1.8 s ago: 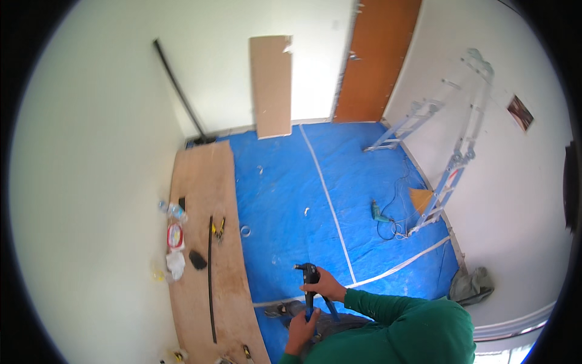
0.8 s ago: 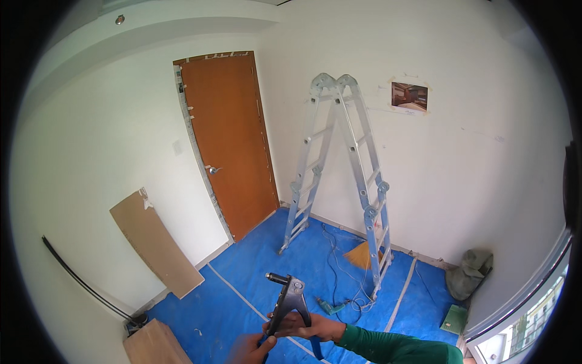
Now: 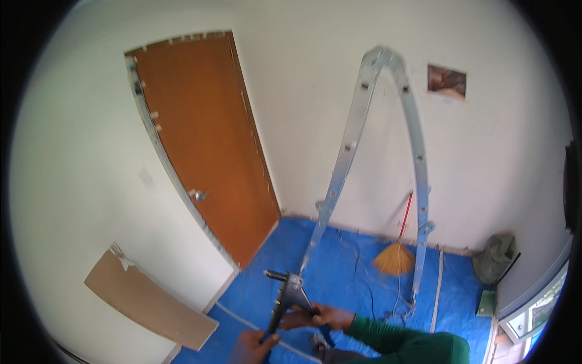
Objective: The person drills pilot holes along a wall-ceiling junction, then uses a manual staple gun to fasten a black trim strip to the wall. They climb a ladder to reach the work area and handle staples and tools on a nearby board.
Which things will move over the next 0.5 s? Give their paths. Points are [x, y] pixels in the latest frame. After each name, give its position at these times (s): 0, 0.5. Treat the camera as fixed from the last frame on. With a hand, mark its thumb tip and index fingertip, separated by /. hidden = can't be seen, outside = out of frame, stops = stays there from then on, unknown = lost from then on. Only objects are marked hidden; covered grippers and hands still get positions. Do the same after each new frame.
black hand riveter with blue grips: [290, 300] [272, 241]
left hand: [286, 337]/[280, 337] [212, 282]/[217, 289]
right hand: [318, 319]/[279, 303] [258, 252]/[259, 246]

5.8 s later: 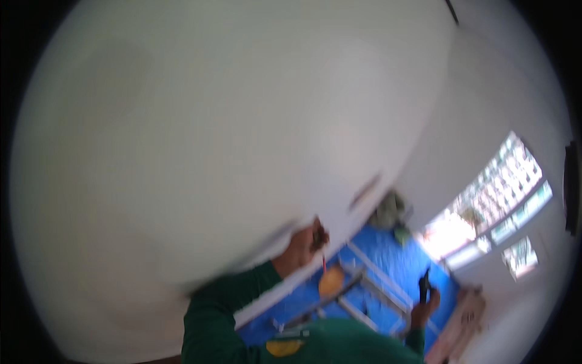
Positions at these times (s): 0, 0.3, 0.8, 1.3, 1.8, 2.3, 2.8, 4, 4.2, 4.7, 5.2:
black hand riveter with blue grips: [425, 288] [375, 261] [370, 255] [366, 268] [362, 276] [358, 285] [344, 288] [328, 270] [330, 267] [341, 258] [348, 243]
bunch of silver rivets: hidden [316, 223] [327, 234] [340, 223] hidden hidden hidden [319, 219] [317, 217] [323, 209] [329, 197]
single silver rivet: hidden hidden hidden [346, 238] hidden hidden hidden [329, 233] [331, 227] [339, 219] [355, 201]
left hand: [314, 218]/[321, 227] [313, 200]/[318, 212] [332, 219]/[340, 225] [344, 225]/[343, 236] [346, 237]/[347, 242] [345, 249]/[345, 250] [344, 243]/[339, 246] [324, 217]/[327, 224] [322, 215]/[325, 222] [335, 208]/[332, 216] [354, 193]/[355, 199]
right hand: [425, 297]/[435, 284] [391, 266]/[390, 239] [363, 273]/[361, 254] [360, 289]/[346, 265] [358, 296]/[344, 274] [356, 307]/[339, 283] [343, 308]/[326, 286] [318, 296]/[306, 269] [318, 292]/[306, 265] [327, 285]/[313, 250] [333, 273]/[326, 233]

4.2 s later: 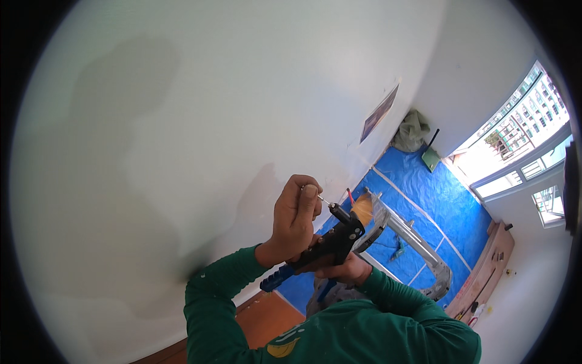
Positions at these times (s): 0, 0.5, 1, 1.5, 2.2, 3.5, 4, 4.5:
black hand riveter with blue grips: [334, 244] [344, 238] [348, 226] hidden hidden hidden hidden hidden
bunch of silver rivets: [303, 188] [305, 180] [298, 174] hidden hidden hidden hidden hidden
single silver rivet: [324, 200] [331, 193] [345, 176] hidden hidden hidden hidden hidden
left hand: [308, 186]/[317, 193] [322, 178]/[321, 188] [339, 164]/[344, 171] unknown
right hand: [320, 277]/[303, 244] [327, 273]/[306, 230] [330, 264]/[314, 215] unknown

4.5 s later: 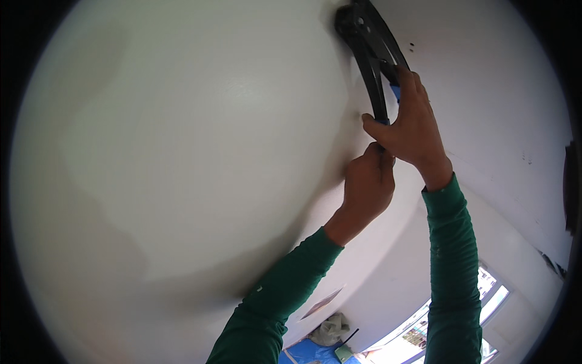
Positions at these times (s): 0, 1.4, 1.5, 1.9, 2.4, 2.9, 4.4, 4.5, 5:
black hand riveter with blue grips: [376, 53] [380, 54] [378, 53] [377, 55] [382, 38] [385, 34] [382, 29] [380, 27] [368, 21]
left hand: [389, 152]/[388, 155] [391, 171]/[384, 184] [390, 173]/[382, 187] [396, 163]/[388, 177] [406, 142]/[406, 142] [418, 112]/[416, 107] [409, 121]/[407, 123] [406, 117]/[405, 119] [406, 97]/[406, 90]
right hand: [373, 116]/[397, 71] [367, 126]/[407, 67] [387, 105]/[410, 77] [413, 81]/[410, 74] [387, 104]/[422, 57] [399, 74]/[408, 49] [385, 89]/[421, 45] [390, 84]/[420, 44] [385, 68]/[397, 36]

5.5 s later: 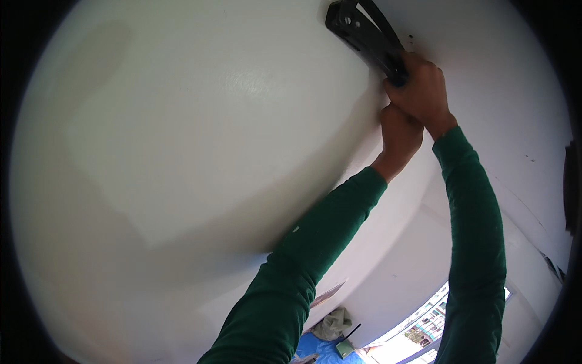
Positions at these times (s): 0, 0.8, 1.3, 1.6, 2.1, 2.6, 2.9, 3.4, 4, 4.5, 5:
black hand riveter with blue grips: [374, 44] [400, 291] [339, 355] [334, 356] [358, 353] [350, 353] [341, 360] outside outside outside outside
single silver rivet: hidden hidden hidden hidden hidden hidden hidden hidden [335, 327] [357, 346] [364, 349]
left hand: [415, 113]/[415, 107] [333, 324]/[330, 331] outside [265, 346]/[270, 350] [335, 350]/[325, 359] [329, 348]/[320, 359] [316, 357]/outside [304, 337]/[310, 347] [333, 327]/[334, 335] [354, 334]/[355, 346] [362, 338]/[362, 348]
right hand: [392, 82]/[396, 57] [367, 321]/[389, 288] outside/[325, 361] outside/[334, 363] [362, 360]/[349, 363] outside/[353, 354] outside/[339, 363] outside/[341, 362] outside outside outside

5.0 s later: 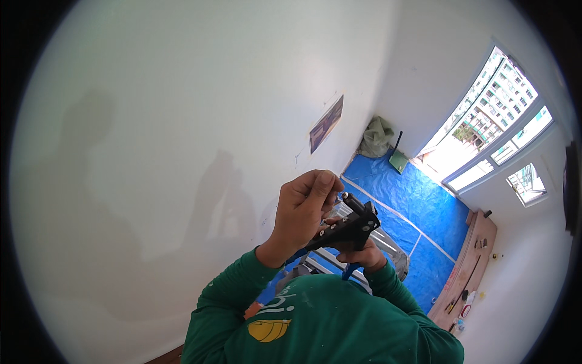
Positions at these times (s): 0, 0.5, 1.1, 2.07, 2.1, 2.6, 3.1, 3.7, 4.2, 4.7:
black hand riveter with blue grips: [350, 232] [351, 236] [354, 238] outside outside hidden hidden hidden hidden hidden
left hand: [327, 172]/[341, 189] [337, 176]/[347, 194] [344, 184]/[353, 198] [53, 90]/[88, 54] unknown
right hand: [341, 265]/[326, 219] [345, 266]/[330, 223] [345, 267]/[332, 225] [252, 31]/outside [236, 1]/outside unknown

